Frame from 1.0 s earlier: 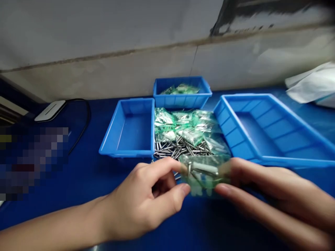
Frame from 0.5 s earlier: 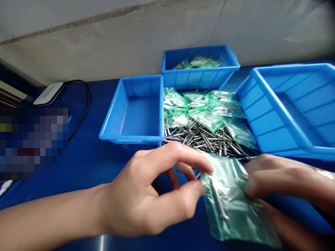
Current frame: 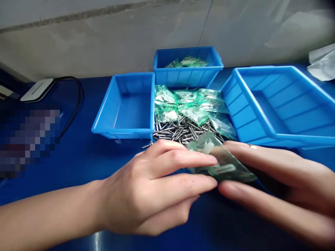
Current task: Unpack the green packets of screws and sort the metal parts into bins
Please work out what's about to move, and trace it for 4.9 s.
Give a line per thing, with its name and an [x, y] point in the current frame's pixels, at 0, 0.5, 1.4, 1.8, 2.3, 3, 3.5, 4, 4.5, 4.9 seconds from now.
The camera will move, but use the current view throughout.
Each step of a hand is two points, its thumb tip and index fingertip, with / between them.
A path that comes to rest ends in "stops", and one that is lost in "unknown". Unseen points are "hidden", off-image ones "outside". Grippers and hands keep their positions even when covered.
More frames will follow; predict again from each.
green packet of screws: [219, 160] [205, 161] [206, 162] [204, 160] [208, 175] [218, 179] [214, 178] [212, 179] [212, 173] [211, 174]
left hand: [191, 182]/[208, 184] [181, 173]/[208, 176] [183, 169]/[199, 173] [182, 168]/[201, 169] [180, 170]/[189, 184] [195, 169]/[188, 178] [187, 165]/[182, 185] [192, 168]/[181, 186] [201, 170]/[181, 186] [208, 178]/[172, 193]
right hand: [216, 183]/[205, 148] [211, 172]/[195, 170] [208, 175]/[204, 175] [215, 167]/[205, 167] [213, 180]/[209, 183] [215, 188]/[210, 186] [202, 192]/[195, 184] [193, 193]/[186, 181] [207, 180]/[205, 183] [190, 197]/[194, 175]

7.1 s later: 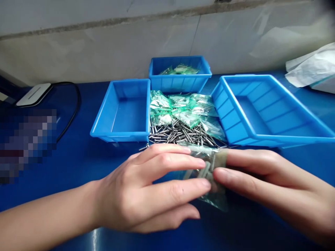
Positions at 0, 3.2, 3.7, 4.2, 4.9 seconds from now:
green packet of screws: [205, 173] [185, 68] stops
green packet of screws: [180, 102] [180, 102] [183, 97] [187, 117] [199, 173]
left hand: [193, 203]/[202, 187] [181, 186]/[178, 196] [185, 185]/[186, 192] [189, 168]/[176, 174] [188, 183]/[196, 154]

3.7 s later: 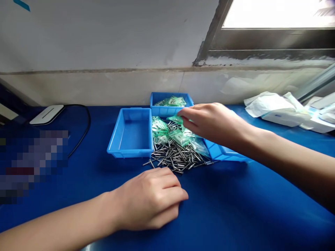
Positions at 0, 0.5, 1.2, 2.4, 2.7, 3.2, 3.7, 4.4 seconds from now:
green packet of screws: [177, 121] [181, 138] [193, 181] [195, 185] [195, 185] [194, 182] [195, 180] [210, 183]
left hand: [183, 192]/[183, 201] [185, 178]/[175, 184] [184, 190]/[189, 167] [184, 182]/[183, 196] [181, 181]/[182, 197] [180, 180]/[183, 194] [185, 186]/[192, 191] [173, 174]/[181, 181]

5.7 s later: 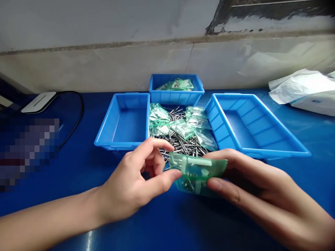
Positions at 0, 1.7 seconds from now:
green packet of screws: [198, 174] [211, 188]
left hand: [181, 172]/[177, 154] [175, 179]/[181, 191]

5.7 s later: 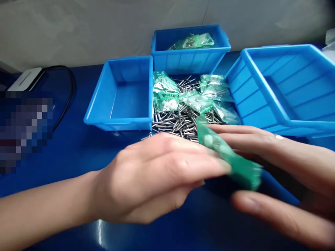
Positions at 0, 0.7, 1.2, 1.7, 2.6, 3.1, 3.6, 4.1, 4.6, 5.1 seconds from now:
green packet of screws: [228, 155] [256, 149] [238, 160] [245, 171] [240, 179] [246, 180] [240, 191] [232, 188] [228, 180] [230, 169]
left hand: [194, 184]/[219, 172] [185, 164]/[223, 161] [183, 168]/[209, 172] [184, 173]/[206, 181] [189, 182]/[200, 188] [201, 172]/[200, 186] [199, 175]/[190, 174] [213, 188]/[185, 202] [208, 200]/[208, 203] [196, 171]/[232, 156]

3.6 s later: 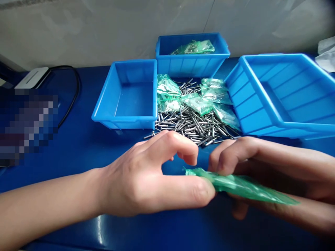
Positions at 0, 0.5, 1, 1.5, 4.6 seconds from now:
green packet of screws: [238, 186] [231, 185] [228, 178] [229, 167] [240, 148]
left hand: [200, 172]/[191, 171] [213, 184]/[187, 197] [208, 195]/[208, 199] [197, 169]/[231, 153] [207, 178]/[231, 168]

